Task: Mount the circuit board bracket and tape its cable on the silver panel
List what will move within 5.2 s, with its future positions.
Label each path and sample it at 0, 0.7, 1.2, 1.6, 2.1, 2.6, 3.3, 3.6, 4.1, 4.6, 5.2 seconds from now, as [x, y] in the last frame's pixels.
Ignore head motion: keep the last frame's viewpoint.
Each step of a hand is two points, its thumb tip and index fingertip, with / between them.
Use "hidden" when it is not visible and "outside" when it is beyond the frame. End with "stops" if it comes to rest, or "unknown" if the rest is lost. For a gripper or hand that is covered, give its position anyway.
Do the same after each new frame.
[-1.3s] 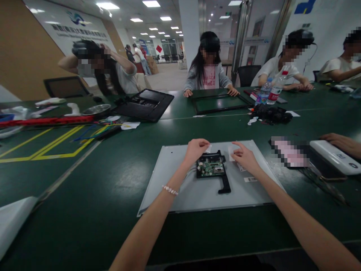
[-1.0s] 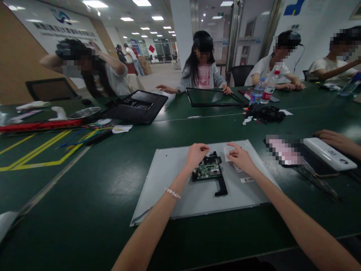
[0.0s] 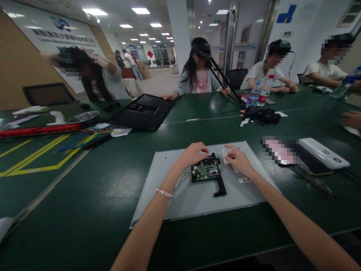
long white tape strip: [226, 157] [226, 157] [222, 156] [219, 156] [201, 161] [181, 167] [179, 185] stops
left hand: [207, 154]/[209, 154] [205, 156]/[206, 158] [219, 153]/[219, 151] [221, 156]/[219, 153] [192, 156]/[194, 157] [172, 162]/[172, 162] [175, 177]/[177, 177] [174, 176]/[176, 177] [171, 177]/[176, 173] [178, 180]/[179, 181] [177, 183]/[178, 179]
right hand: [226, 158]/[224, 147] [226, 158]/[224, 148] [222, 156]/[223, 158] [219, 159]/[218, 156] [213, 171]/[207, 164] [209, 181]/[201, 178] [195, 202]/[186, 182] [191, 210]/[184, 194] [191, 212]/[185, 197] stops

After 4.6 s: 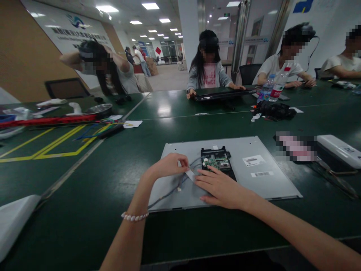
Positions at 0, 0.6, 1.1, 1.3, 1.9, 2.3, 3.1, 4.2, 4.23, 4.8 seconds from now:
left hand: [187, 170]/[188, 170] [186, 172]/[187, 169] [190, 175]/[186, 170] [189, 174]/[187, 170] [184, 170]/[186, 170] [189, 173]/[186, 170] [188, 171]/[186, 171] [191, 175]/[189, 170] [191, 175]/[189, 170] [189, 156]/[187, 160]
right hand: [201, 200]/[193, 186] [200, 200]/[193, 186] [201, 200]/[192, 186] [202, 201]/[193, 187] [205, 203]/[196, 191] [206, 202]/[196, 191] [206, 203]/[195, 190] [208, 198]/[197, 190] [208, 197]/[197, 189] [243, 143]/[238, 137]

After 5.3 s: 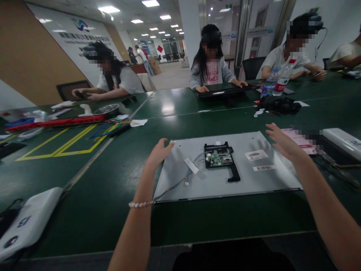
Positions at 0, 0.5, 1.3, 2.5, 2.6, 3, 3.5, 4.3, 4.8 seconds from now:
silver metal panel: [222, 165] [222, 165] [214, 163] [190, 167] [188, 167] [183, 167] [174, 165] [166, 164] [148, 163]
left hand: [173, 143]/[168, 140] [177, 145]/[174, 142] [173, 143]/[170, 140] [245, 202]/[246, 173] [245, 200]/[246, 172] [238, 199]/[239, 168] [228, 190]/[227, 164] [225, 190]/[220, 165] [197, 187]/[201, 163]
right hand: [273, 125]/[266, 126] [273, 125]/[267, 127] [269, 125]/[260, 126] [238, 145]/[236, 140] [236, 147]/[233, 141] [230, 153]/[227, 143] [225, 159]/[221, 148] [219, 166]/[214, 154] [211, 182]/[203, 164]

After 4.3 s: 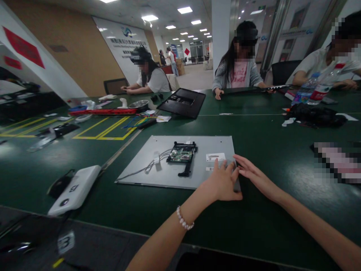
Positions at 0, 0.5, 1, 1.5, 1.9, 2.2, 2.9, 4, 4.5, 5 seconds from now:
silver metal panel: [187, 160] [171, 156] [173, 156] [173, 156] [173, 156] [173, 156] [173, 156] [171, 157] [176, 159] [186, 164]
black circuit board bracket with gray cable: [182, 154] [182, 154] [166, 152] [164, 144] [165, 141] [165, 144] stops
left hand: [244, 197]/[239, 170] [214, 188]/[220, 164] [175, 155]/[171, 146] [171, 146]/[168, 142] [170, 143]/[168, 142] [169, 144]/[165, 141] [138, 128]/[140, 126] [134, 148]/[134, 144] unknown
right hand: [240, 171]/[235, 157] [229, 186]/[223, 166] [203, 190]/[197, 177] [203, 189]/[197, 176] [203, 189]/[197, 176] [203, 190]/[197, 177] [203, 191]/[197, 177] [204, 193]/[196, 179] [219, 148]/[225, 140] [245, 151]/[247, 140]

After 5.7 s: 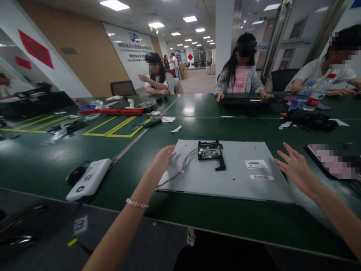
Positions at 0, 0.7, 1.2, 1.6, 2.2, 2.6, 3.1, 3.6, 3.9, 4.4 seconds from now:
silver metal panel: [222, 167] [244, 169] stops
black circuit board bracket with gray cable: [209, 152] [209, 152] [209, 152] [229, 154] [231, 154] [238, 159] [240, 161] stops
left hand: [174, 148]/[176, 147] [197, 156]/[197, 152] [200, 157]/[200, 151] [224, 153]/[222, 141] [229, 164]/[227, 143] [237, 171]/[235, 147] [237, 175]/[233, 142] [231, 176]/[231, 145] [228, 166]/[227, 141] [174, 134]/[173, 129]
right hand: [294, 151]/[285, 145] [290, 158]/[296, 148] [278, 169]/[281, 155] [279, 170]/[278, 159] [279, 169]/[278, 159] [279, 169]/[278, 159] [263, 170]/[263, 150] [245, 172]/[240, 147] stops

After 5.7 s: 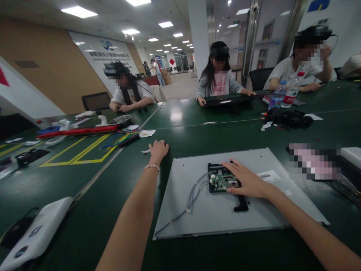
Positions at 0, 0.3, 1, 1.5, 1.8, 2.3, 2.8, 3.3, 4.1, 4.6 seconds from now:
short white tape piece: hidden hidden [213, 150] [218, 157] [219, 162] [217, 159] [219, 163] [220, 161] [219, 163] [217, 163]
left hand: [167, 144]/[165, 144] [166, 144]/[164, 145] [212, 147]/[211, 148] [216, 158]/[218, 151] [216, 159]/[219, 159] [214, 157]/[217, 157] [215, 161]/[221, 161] [217, 161]/[223, 158] [217, 164]/[218, 166] [195, 145]/[194, 147]

